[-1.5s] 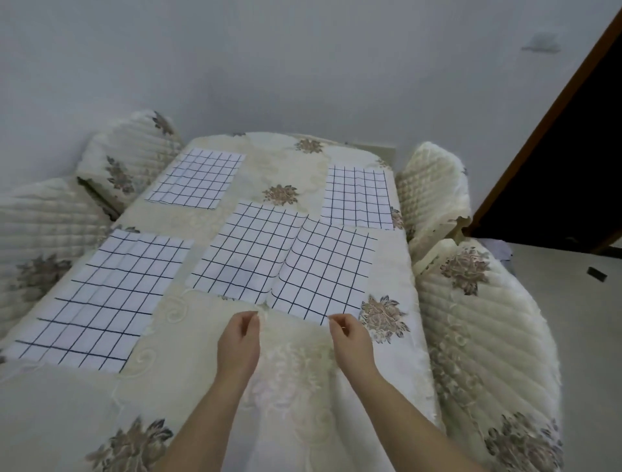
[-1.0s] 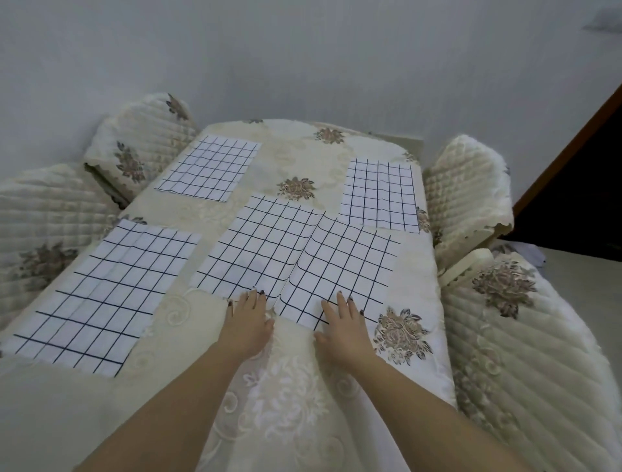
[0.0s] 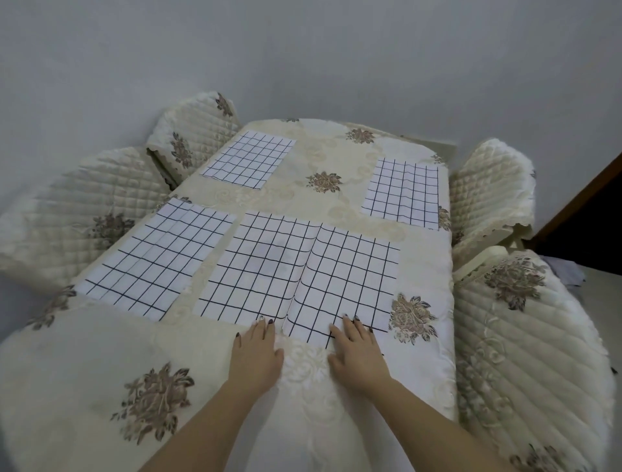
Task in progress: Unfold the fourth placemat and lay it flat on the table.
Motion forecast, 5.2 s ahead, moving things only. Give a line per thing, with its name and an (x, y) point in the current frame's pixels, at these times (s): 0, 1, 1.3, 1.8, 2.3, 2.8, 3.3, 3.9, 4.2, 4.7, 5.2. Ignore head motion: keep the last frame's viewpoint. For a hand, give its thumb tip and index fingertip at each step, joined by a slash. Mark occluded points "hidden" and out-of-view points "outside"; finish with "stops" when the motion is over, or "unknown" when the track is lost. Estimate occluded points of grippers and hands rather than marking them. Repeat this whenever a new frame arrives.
white grid-pattern placemat: (302, 274) (299, 330) (300, 320) (294, 322) (292, 317) (313, 311) (287, 290) (300, 305) (312, 328) (309, 361) (316, 354)
left hand: (279, 344)/(271, 317) (294, 398)/(263, 364) (297, 369)/(269, 353) (285, 357)/(279, 361) (270, 351)/(275, 355) (249, 299)/(250, 303) (228, 257)/(228, 261) (220, 272)/(220, 276) (221, 290)/(221, 292) (237, 321)/(237, 324) (238, 337)/(240, 336)
right hand: (333, 349)/(332, 320) (330, 372)/(334, 338) (321, 319)/(314, 286) (313, 283)/(293, 284) (309, 279)/(306, 281) (327, 255)/(328, 255) (364, 244)/(360, 244) (389, 240)/(391, 243) (380, 242)/(384, 248) (353, 279)/(357, 283) (335, 267)/(335, 264)

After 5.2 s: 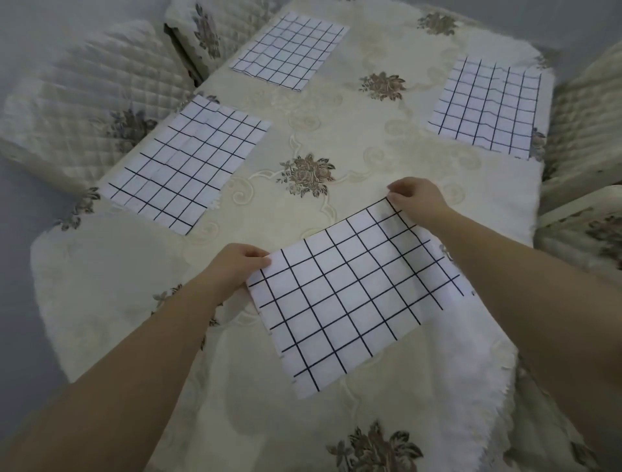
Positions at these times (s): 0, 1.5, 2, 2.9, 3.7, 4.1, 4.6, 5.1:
white grid-pattern placemat: (355, 290) (352, 301) (365, 304) (355, 298) (424, 279) (426, 269) (433, 269) (435, 261)
left hand: (269, 262)/(272, 262) (274, 311)/(278, 308) (302, 344)/(311, 332) (320, 255)/(318, 258) (376, 252)/(377, 255) (385, 240)/(384, 244) (387, 237)/(385, 242) (413, 239)/(406, 220)
right hand: (389, 195)/(389, 191) (396, 343)/(389, 355) (408, 345)/(416, 362) (411, 317)/(417, 326) (497, 293)/(490, 290) (497, 283)/(499, 284) (512, 281)/(506, 285) (476, 255)/(478, 248)

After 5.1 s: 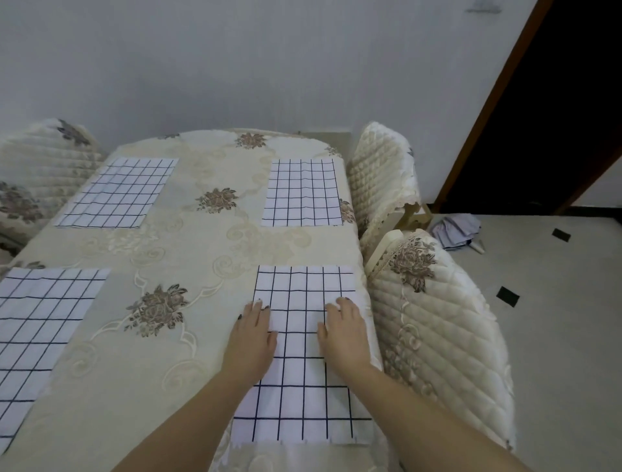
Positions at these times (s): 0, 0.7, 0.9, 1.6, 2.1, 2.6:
left hand: (272, 331)/(264, 313) (284, 325)/(262, 315) (285, 298)/(273, 290) (290, 284)/(270, 264) (272, 396)/(272, 381) (284, 405)/(261, 380)
right hand: (322, 325)/(325, 315) (322, 312)/(340, 286) (307, 304)/(320, 293) (322, 285)/(336, 262) (304, 388)/(306, 362) (300, 402)/(326, 362)

